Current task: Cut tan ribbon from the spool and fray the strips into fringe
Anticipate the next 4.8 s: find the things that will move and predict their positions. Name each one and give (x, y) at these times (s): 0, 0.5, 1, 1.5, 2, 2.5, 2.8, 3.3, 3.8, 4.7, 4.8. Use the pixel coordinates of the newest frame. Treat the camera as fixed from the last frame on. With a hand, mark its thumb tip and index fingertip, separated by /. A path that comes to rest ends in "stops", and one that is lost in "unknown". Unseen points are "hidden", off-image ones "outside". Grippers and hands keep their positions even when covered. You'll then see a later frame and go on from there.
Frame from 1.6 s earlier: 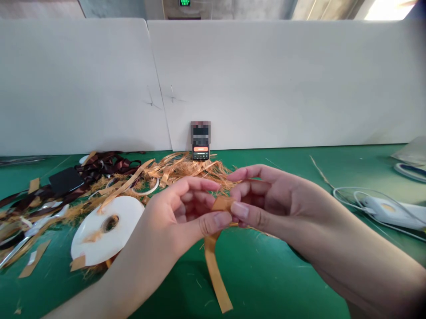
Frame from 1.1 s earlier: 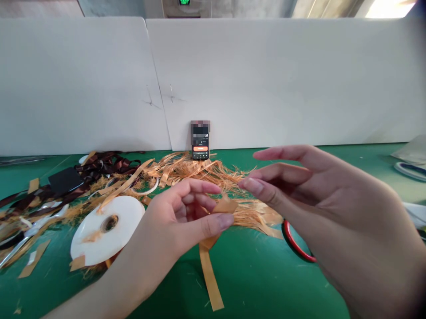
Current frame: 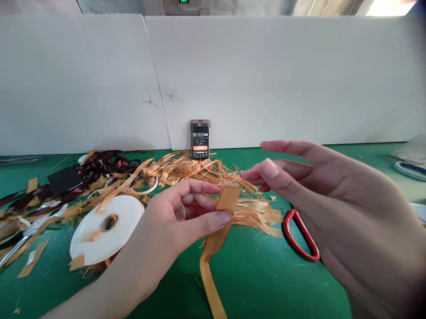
tan ribbon strip: (209, 251) (212, 253) (214, 253) (216, 254) (213, 251) (224, 251) (216, 251) (206, 251) (205, 250) stops
left hand: (235, 213)/(217, 194) (237, 216)/(221, 198) (242, 214)/(224, 200) (238, 218)/(223, 201) (235, 219)/(219, 206) (235, 200)/(228, 206) (230, 195)/(223, 202) (235, 208)/(217, 209) (238, 214)/(220, 213) (238, 211)/(218, 212) (240, 212)/(222, 212)
right hand: (255, 162)/(260, 150) (252, 165)/(262, 149) (240, 190)/(249, 163) (239, 195)/(243, 168) (248, 190)/(255, 165) (239, 206)/(236, 178) (239, 198)/(240, 176) (252, 173)/(260, 158) (243, 185)/(254, 166) (255, 167)/(267, 162) (259, 166)/(274, 167)

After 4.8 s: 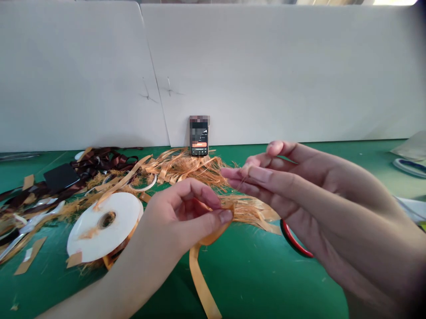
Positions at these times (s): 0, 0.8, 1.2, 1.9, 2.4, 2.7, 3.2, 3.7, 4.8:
tan ribbon strip: (195, 251) (194, 248) (202, 240) (240, 256) (243, 257) (234, 249) (220, 244) (221, 242) (243, 249)
left hand: (235, 210)/(217, 210) (224, 197)/(212, 196) (224, 192)/(219, 206) (185, 170)/(189, 183) (216, 184)/(210, 204) (230, 200)/(222, 207) (227, 199)/(223, 211) (201, 179)/(199, 197) (192, 167)/(182, 201)
right hand: (254, 163)/(270, 164) (231, 196)/(245, 164) (234, 201)/(240, 168) (231, 214)/(233, 173) (231, 219)/(233, 180) (234, 207)/(235, 174) (235, 183)/(234, 202) (235, 177)/(240, 198) (236, 189)/(234, 179)

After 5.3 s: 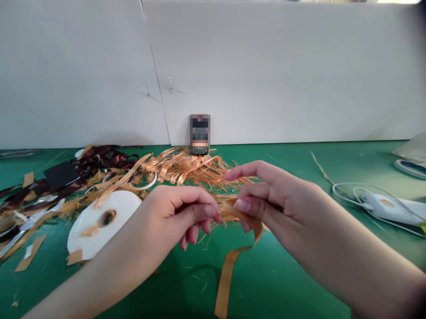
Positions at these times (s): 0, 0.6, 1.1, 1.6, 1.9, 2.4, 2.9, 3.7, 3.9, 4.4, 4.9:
tan ribbon strip: (237, 252) (255, 250) (240, 251) (264, 245) (207, 242) (203, 239) (205, 236) (212, 248) (209, 247) (214, 250) (187, 254)
left hand: (212, 209)/(218, 225) (193, 183)/(190, 215) (206, 187)/(183, 206) (207, 210)/(190, 226) (225, 199)/(218, 192) (223, 198)/(220, 206) (210, 194)/(211, 204) (185, 169)/(185, 165) (210, 191)/(210, 188) (195, 174)/(203, 182) (219, 202)/(218, 209)
right hand: (237, 198)/(227, 187) (248, 187)/(243, 187) (234, 207)/(221, 206) (261, 206)/(244, 193) (234, 191)/(235, 196) (228, 198)/(226, 199) unknown

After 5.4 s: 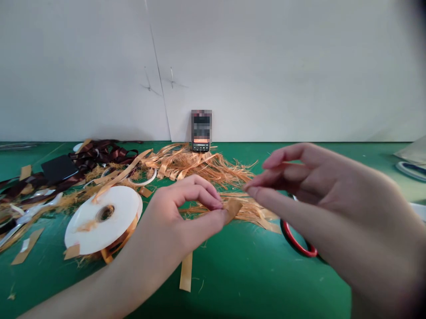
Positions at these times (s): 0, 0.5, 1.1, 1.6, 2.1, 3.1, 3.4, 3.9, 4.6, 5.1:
tan ribbon strip: (188, 261) (193, 257) (211, 247) outside outside (212, 313) outside outside outside (230, 307)
left hand: (224, 210)/(219, 223) (228, 215)/(228, 226) (229, 217)/(227, 230) (193, 249)/(206, 278) (244, 266)/(235, 273) (227, 213)/(215, 204) (170, 168)/(173, 166) (218, 214)/(213, 230) (155, 169)/(159, 184) (202, 210)/(206, 223)
right hand: (255, 187)/(265, 177) (224, 203)/(232, 200) (242, 188)/(263, 200) (274, 232)/(298, 248) (253, 271)/(240, 255) (231, 269)/(232, 280) (239, 274)/(248, 289) (245, 274)/(265, 294) (264, 256)/(277, 271) (257, 221)/(263, 233)

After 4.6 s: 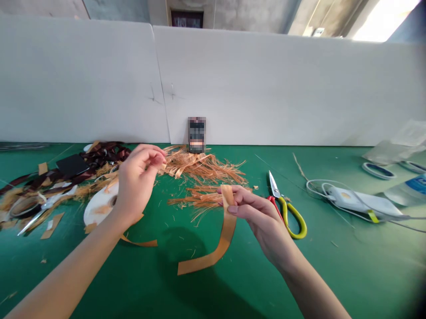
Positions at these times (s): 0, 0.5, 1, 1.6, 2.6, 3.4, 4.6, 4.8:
tan ribbon strip: (223, 245) (206, 230) (195, 207) (198, 206) (205, 187) (194, 186) (205, 180) (213, 174)
left hand: (163, 156)/(166, 165) (193, 185)/(195, 194) (184, 188)/(180, 206) (199, 197)/(200, 197) (193, 198)/(194, 201) (182, 183)/(182, 190) (188, 206)/(188, 202) (176, 195)/(174, 210)
right hand: (228, 206)/(234, 212) (224, 186)/(228, 193) (215, 176)/(221, 180) (207, 165)/(215, 170) (220, 166)/(224, 167) (219, 164)/(224, 165) (237, 160)/(241, 159) (240, 160)/(243, 158)

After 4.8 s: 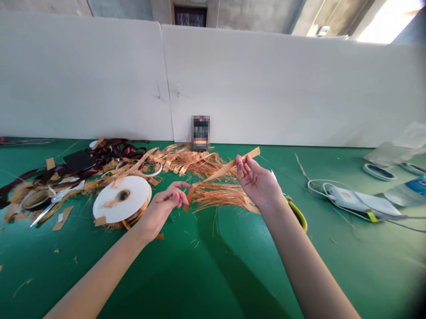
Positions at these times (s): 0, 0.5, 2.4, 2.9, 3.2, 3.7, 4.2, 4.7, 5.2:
tan ribbon strip: (220, 172) (216, 176) (276, 149) (233, 155) (227, 149) (225, 167) (234, 172) (248, 174) (212, 181)
left hand: (185, 191)/(183, 205) (178, 186)/(178, 191) (155, 206)/(154, 213) (209, 222)/(210, 193) (204, 204)/(199, 213) (186, 170)/(179, 173) (200, 190)/(199, 189) (168, 181)/(176, 176) (184, 167)/(190, 167)
right hand: (246, 159)/(249, 157) (246, 160)/(250, 158) (298, 149)/(305, 145) (250, 145)/(254, 141) (241, 148)/(247, 142) (243, 149)/(251, 151) (256, 144)/(263, 145) (243, 149)/(247, 154) (209, 170)/(216, 169)

